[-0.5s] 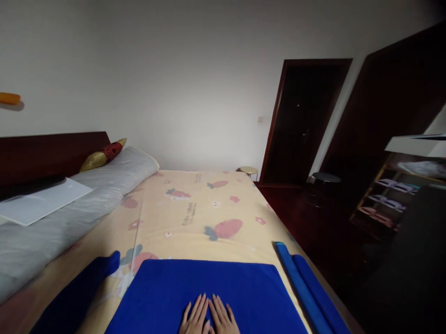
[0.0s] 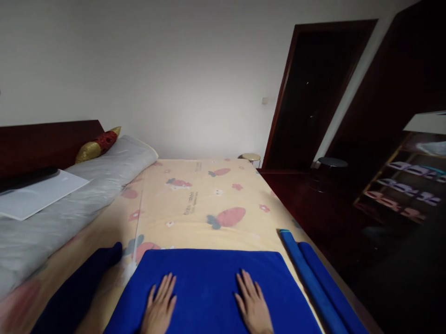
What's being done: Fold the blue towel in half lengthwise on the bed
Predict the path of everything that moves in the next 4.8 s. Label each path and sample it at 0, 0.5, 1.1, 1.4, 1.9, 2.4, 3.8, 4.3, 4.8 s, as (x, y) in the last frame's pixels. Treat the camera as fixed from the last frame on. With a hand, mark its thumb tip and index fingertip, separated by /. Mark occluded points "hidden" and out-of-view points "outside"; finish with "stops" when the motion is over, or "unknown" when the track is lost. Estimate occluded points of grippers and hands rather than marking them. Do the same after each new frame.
blue towel: (209, 297) (209, 297) (209, 297) (209, 297) (209, 297) (209, 297) (209, 297) (209, 297) (217, 293)
left hand: (174, 299)/(176, 279) (146, 270)/(146, 256) (201, 270)/(205, 254) (147, 267)/(146, 255) (181, 263)/(182, 247) (149, 263)/(144, 253) unknown
right hand: (235, 298)/(236, 277) (274, 271)/(277, 255) (214, 270)/(213, 254) (264, 266)/(267, 252) (233, 266)/(234, 250) (271, 269)/(277, 256) unknown

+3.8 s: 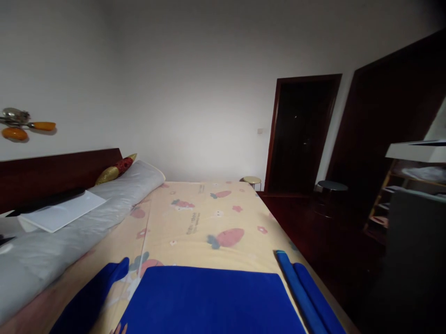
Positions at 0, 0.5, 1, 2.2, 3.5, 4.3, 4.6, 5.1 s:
blue towel: (209, 306) (209, 306) (215, 312) (220, 288) outside outside outside outside

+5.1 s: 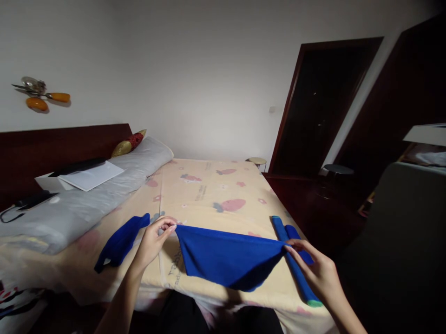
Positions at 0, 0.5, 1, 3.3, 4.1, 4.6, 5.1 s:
left hand: (175, 225)/(175, 227) (173, 226)/(173, 227) (168, 225)/(167, 226) (190, 285)/(183, 288) (211, 282)/(216, 265) (211, 282)/(216, 265) (202, 280)/(205, 264)
right hand: (287, 249)/(286, 246) (292, 248)/(291, 246) (295, 248)/(294, 247) (257, 292)/(259, 292) (217, 284)/(215, 267) (215, 283)/(215, 266) (231, 288)/(232, 272)

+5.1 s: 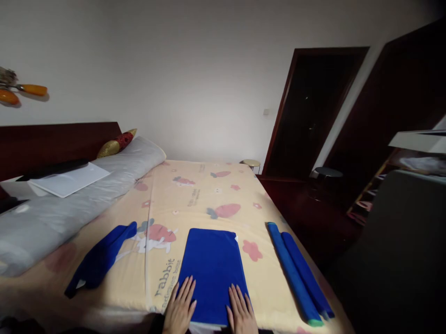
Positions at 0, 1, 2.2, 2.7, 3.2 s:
left hand: (193, 300)/(197, 282) (204, 283)/(209, 267) (196, 280)/(194, 264) (206, 257)/(212, 245) (201, 240)/(200, 230)
right hand: (225, 307)/(227, 289) (209, 285)/(210, 268) (225, 283)/(229, 267) (210, 260)/(209, 248) (223, 244)/(227, 235)

